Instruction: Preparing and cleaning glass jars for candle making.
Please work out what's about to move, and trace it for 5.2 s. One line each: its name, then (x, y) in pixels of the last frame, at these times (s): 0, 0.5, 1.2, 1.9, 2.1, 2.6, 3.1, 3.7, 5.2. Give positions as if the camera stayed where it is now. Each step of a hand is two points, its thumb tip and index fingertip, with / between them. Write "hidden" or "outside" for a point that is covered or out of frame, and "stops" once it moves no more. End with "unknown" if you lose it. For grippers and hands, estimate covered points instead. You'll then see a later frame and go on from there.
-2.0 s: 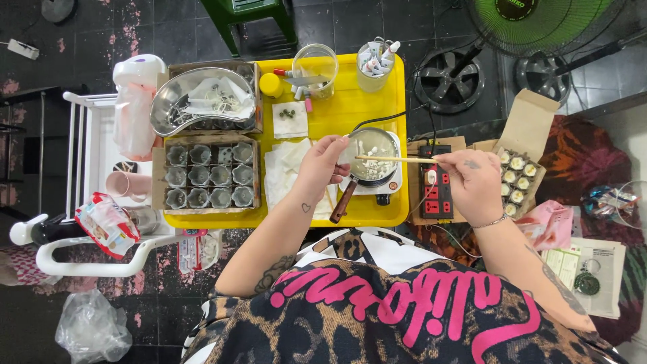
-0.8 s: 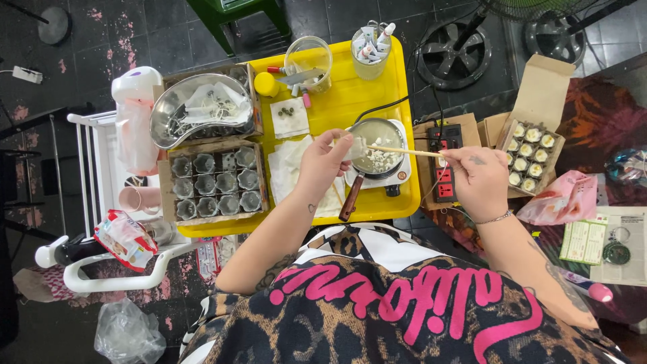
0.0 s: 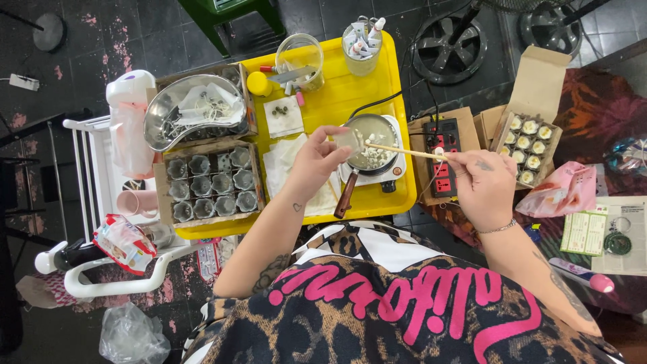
wooden chopstick: (407, 152) (407, 154) (407, 154) (404, 152) (404, 152) (406, 154) (409, 147) (402, 138) (402, 146)
left hand: (349, 152)/(347, 133) (349, 167)/(344, 144) (355, 160)/(350, 138) (356, 158)/(352, 137) (357, 158)/(351, 139) (358, 160)/(354, 141) (326, 131)/(336, 125) (339, 115)/(346, 126) (346, 118)/(350, 124)
right hand: (451, 161)/(450, 158) (449, 163)/(447, 159) (449, 162)/(449, 160) (446, 161)/(445, 160) (446, 162)/(446, 160) (447, 162)/(443, 158) (455, 155)/(454, 155) (451, 143)/(445, 141) (448, 154)/(442, 150)

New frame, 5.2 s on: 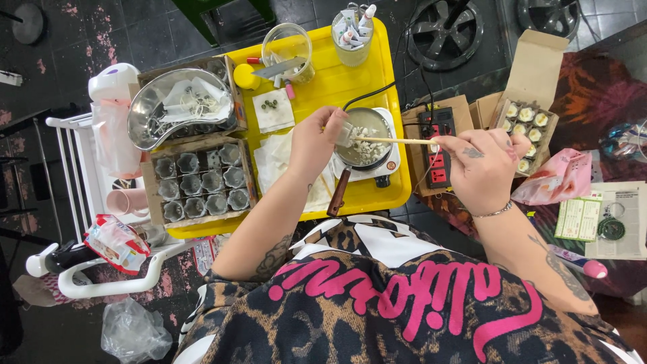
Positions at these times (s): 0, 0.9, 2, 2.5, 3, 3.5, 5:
left hand: (341, 113)/(345, 118) (338, 111)/(343, 113) (324, 110)/(336, 114) (322, 110)/(337, 116) (328, 106)/(340, 113) stops
right hand: (446, 147)/(440, 144) (451, 153)/(437, 147) (460, 148)/(446, 144) (466, 142)/(452, 142) (455, 141)/(440, 135) (457, 143)/(441, 138) (444, 147)/(438, 147)

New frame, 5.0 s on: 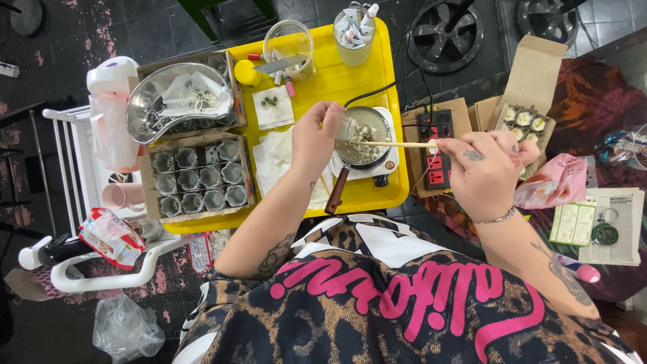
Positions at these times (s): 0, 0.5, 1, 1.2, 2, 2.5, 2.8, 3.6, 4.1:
wooden chopstick: (395, 144) (394, 145) (403, 139) (398, 136) (402, 140) (409, 126) (404, 132) (398, 137) (406, 132)
right hand: (447, 149)/(441, 148) (447, 152)/(440, 151) (458, 149)/(449, 148) (450, 147)/(441, 143) (456, 153)/(446, 148) (470, 140)/(457, 136) (465, 141)/(454, 140) (456, 146)/(442, 140) (472, 147)/(455, 137)

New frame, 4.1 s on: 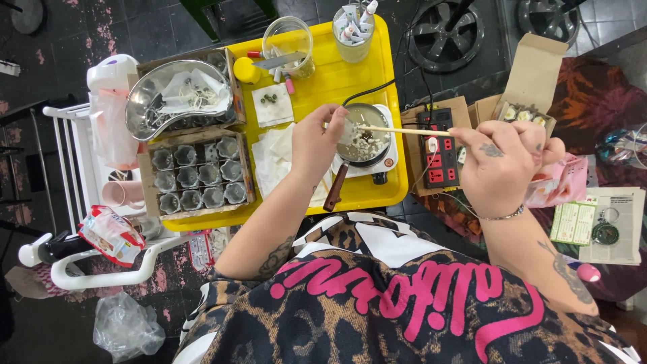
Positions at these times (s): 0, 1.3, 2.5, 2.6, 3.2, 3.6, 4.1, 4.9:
right hand: (473, 146)/(456, 136) (455, 143)/(443, 139) (466, 139)/(455, 137) (461, 145)/(446, 140) (463, 143)/(450, 140) (463, 144)/(448, 140) (473, 150)/(457, 137) (464, 147)/(454, 143)

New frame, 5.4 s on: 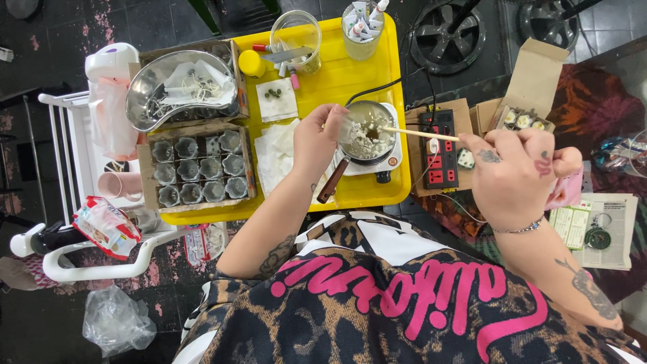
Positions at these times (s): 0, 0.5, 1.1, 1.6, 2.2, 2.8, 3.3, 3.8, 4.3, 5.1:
wooden chopstick: (422, 133) (424, 136) (423, 131) (414, 134) (410, 133) (403, 135) (407, 131) (403, 133) (407, 126) (404, 131)
left hand: (339, 109)/(346, 115) (339, 108)/(346, 115) (340, 106)/(347, 113) (350, 111)/(348, 112) (347, 110)/(350, 112) (333, 102)/(348, 112) stops
right hand: (490, 143)/(473, 140) (486, 141)/(477, 142) (497, 148)/(479, 142) (476, 143)/(464, 138) (473, 141)/(462, 137) (470, 149)/(451, 143) (472, 147)/(452, 144) (460, 144)/(449, 141) (465, 142)/(457, 137) (466, 154)/(453, 143)

